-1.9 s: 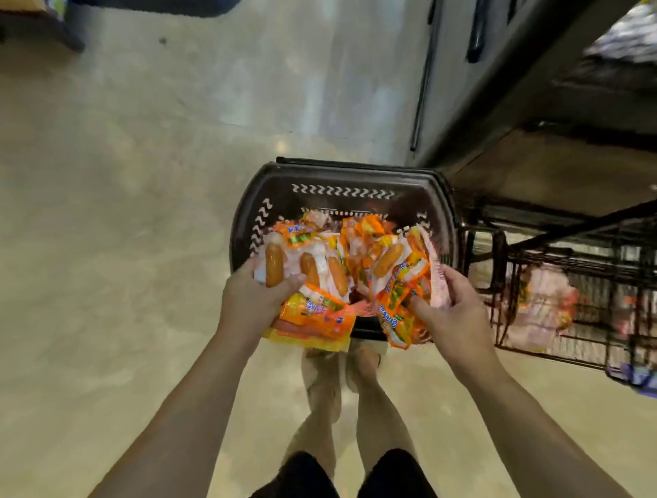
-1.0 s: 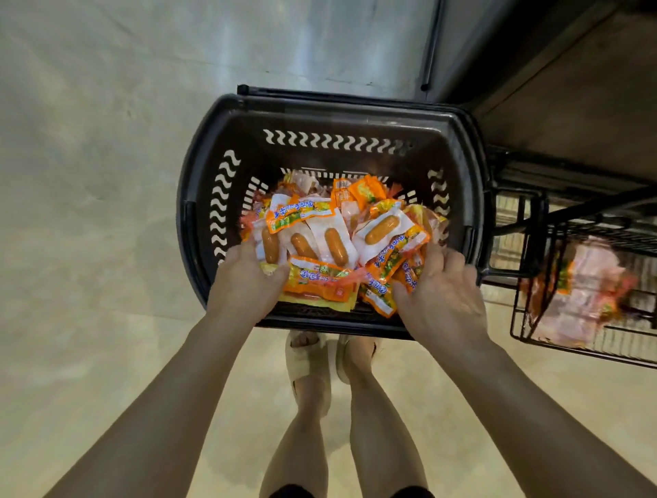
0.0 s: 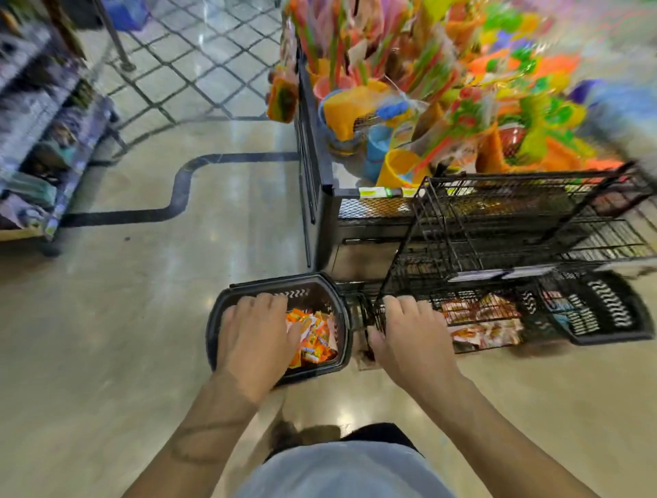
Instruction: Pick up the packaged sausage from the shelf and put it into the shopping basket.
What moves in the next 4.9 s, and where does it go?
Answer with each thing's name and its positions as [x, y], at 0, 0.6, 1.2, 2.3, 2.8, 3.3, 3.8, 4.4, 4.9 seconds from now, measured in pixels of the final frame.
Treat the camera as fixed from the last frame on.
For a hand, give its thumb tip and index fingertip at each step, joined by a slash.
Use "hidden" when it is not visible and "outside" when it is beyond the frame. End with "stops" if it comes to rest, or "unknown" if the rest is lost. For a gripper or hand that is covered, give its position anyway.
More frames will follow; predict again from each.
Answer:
orange and white sausage bundle: [400, 330] [400, 330] [400, 330] [400, 330] [399, 323] [422, 327] [444, 350] [570, 415] [639, 451]
orange and white sausage bundle: [464, 320] [464, 320] [464, 320] [464, 320] [463, 320] [462, 320] [474, 345] [625, 416] outside
left hand: [299, 314]/[284, 307] [480, 414]/[455, 395] [579, 428]/[546, 395] [430, 340]/[414, 324] [416, 332]/[398, 317] [429, 330]/[422, 325] [447, 342]/[440, 339] [569, 409]/[563, 397] [643, 439]/[631, 423]
right hand: [366, 324]/[382, 305] [544, 451]/[552, 420] outside [455, 340]/[466, 325] unknown

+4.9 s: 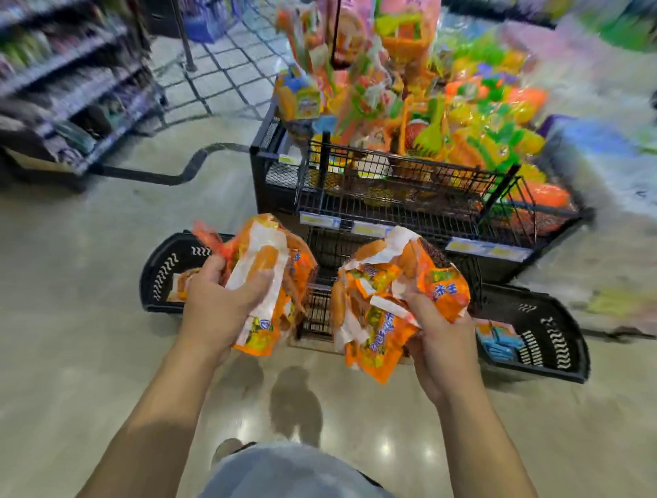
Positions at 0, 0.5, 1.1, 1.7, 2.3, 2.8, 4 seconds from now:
orange and white sausage bundle: [265, 282] [60, 261] [34, 234] [110, 199] [191, 263] [190, 279] [190, 279]
orange and white sausage bundle: [395, 300] [228, 260] [175, 233] [195, 209] [232, 272] [233, 286] [233, 286]
left hand: [272, 275]/[258, 255] [57, 244]/[37, 228] [26, 213]/[14, 205] [114, 187]/[103, 177] [194, 272]/[191, 257] [191, 284]/[187, 273] [110, 150]/[115, 135]
right hand: [404, 295]/[404, 281] [220, 244]/[223, 236] [164, 213]/[175, 210] [190, 194]/[192, 190] [222, 275]/[230, 265] [213, 294]/[226, 279] [160, 168]/[193, 162]

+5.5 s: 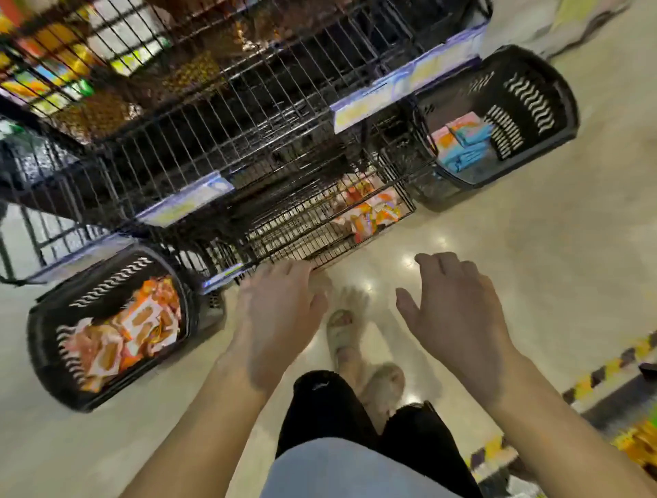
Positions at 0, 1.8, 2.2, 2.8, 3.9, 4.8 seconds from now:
orange and white sausage bundle: [368, 214] hidden hidden [341, 264] outside outside
orange and white sausage bundle: [372, 190] [364, 199] [361, 203] [392, 247] [414, 309] outside
right hand: [399, 289]/[420, 266] [359, 215]/[377, 195] [358, 217]/[373, 203] [386, 253]/[400, 240] outside/[574, 415] outside

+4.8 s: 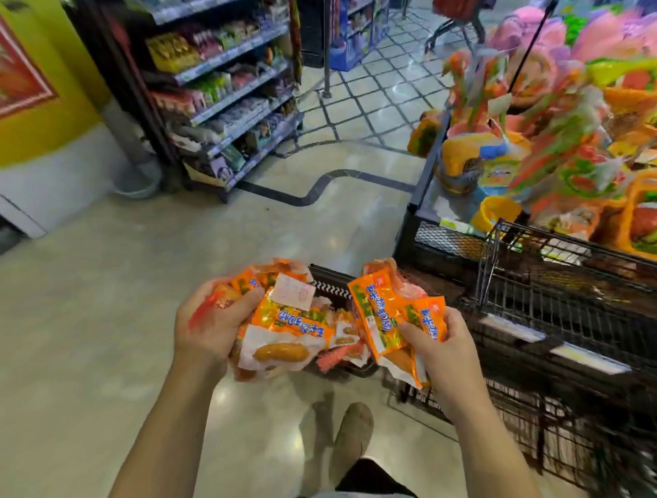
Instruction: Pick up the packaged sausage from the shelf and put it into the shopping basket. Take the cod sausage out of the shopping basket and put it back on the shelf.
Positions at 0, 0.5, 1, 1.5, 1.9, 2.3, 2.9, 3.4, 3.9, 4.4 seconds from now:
orange and white sausage bundle: [279, 320] [292, 255] [312, 267] [318, 308] [317, 317] [318, 314] [318, 314] [318, 314] [318, 314] hidden
orange and white sausage bundle: [395, 320] [370, 260] [368, 282] [352, 326] [349, 334] [354, 337] stops
left hand: [262, 291]/[246, 283] [282, 237]/[270, 233] [306, 255]/[298, 251] [318, 296]/[311, 293] [320, 310]/[306, 304] [308, 296]/[302, 291] [304, 244]/[299, 236] [362, 248]/[362, 233] [532, 391]/[531, 353] outside
right hand: [398, 324]/[417, 310] [374, 254]/[385, 248] [370, 277]/[381, 275] [353, 324]/[362, 321] [343, 344]/[367, 333] [347, 315]/[361, 313] [354, 274]/[376, 266] [408, 295]/[438, 293] [587, 466]/[625, 463] outside

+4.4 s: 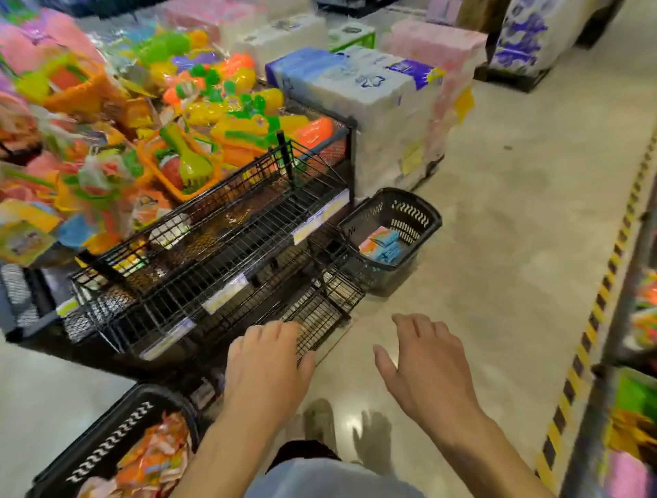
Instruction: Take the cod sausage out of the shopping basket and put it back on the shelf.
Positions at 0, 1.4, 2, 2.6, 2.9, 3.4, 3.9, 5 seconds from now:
pink and blue cod sausage pack: [374, 247] [374, 247] [374, 247] [374, 247] [369, 249] [367, 252] [371, 228] [367, 57]
pink and blue cod sausage pack: [387, 239] [387, 239] [387, 239] [387, 239] [382, 237] [384, 240] [395, 215] [409, 52]
left hand: [318, 340]/[302, 315] [432, 149]/[415, 146] [398, 170]/[386, 173] [377, 232]/[370, 239] [371, 244]/[359, 254] [369, 252]/[366, 253] [372, 227]/[369, 226] [367, 58]/[359, 53]
right hand: [376, 340]/[391, 310] [471, 146]/[475, 143] [429, 158]/[431, 157] [391, 217]/[395, 215] [382, 229]/[389, 226] [379, 237]/[383, 235] [394, 214]/[393, 212] [410, 55]/[408, 52]

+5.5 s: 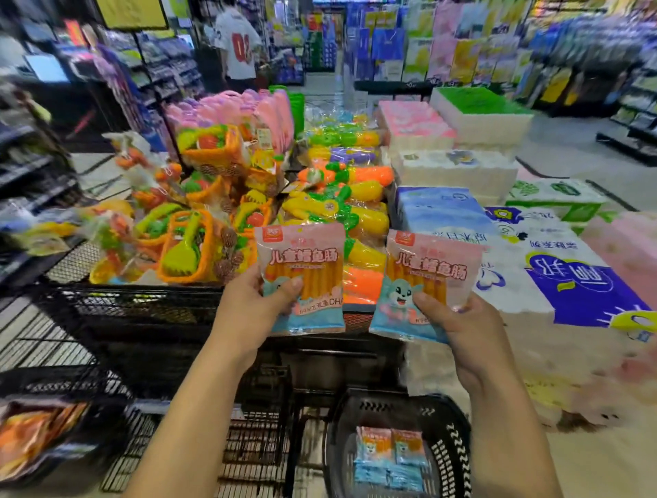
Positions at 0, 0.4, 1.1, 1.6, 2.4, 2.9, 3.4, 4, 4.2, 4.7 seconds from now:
pink and blue cod sausage pack: [302, 278] [199, 293] [56, 298] [87, 303] [99, 316] [93, 313] [93, 313] [93, 313] hidden hidden
pink and blue cod sausage pack: [426, 286] [314, 287] [112, 280] [97, 290] [103, 304] [102, 305] [102, 305] hidden hidden hidden
left hand: [299, 280]/[296, 265] [184, 296]/[182, 286] [12, 295]/[13, 280] [42, 295]/[44, 281] [48, 308]/[43, 305] [30, 331]/[11, 320] [126, 351]/[121, 332] [318, 432]/[312, 399] [349, 427]/[339, 402] [373, 443]/[365, 433]
right hand: [415, 297]/[422, 284] [306, 297]/[310, 283] [106, 287]/[114, 280] [96, 300]/[102, 292] [97, 314]/[114, 307] [106, 328]/[137, 316] [171, 370]/[201, 354] [365, 468]/[390, 455] [387, 453]/[409, 446] [400, 444]/[414, 441]

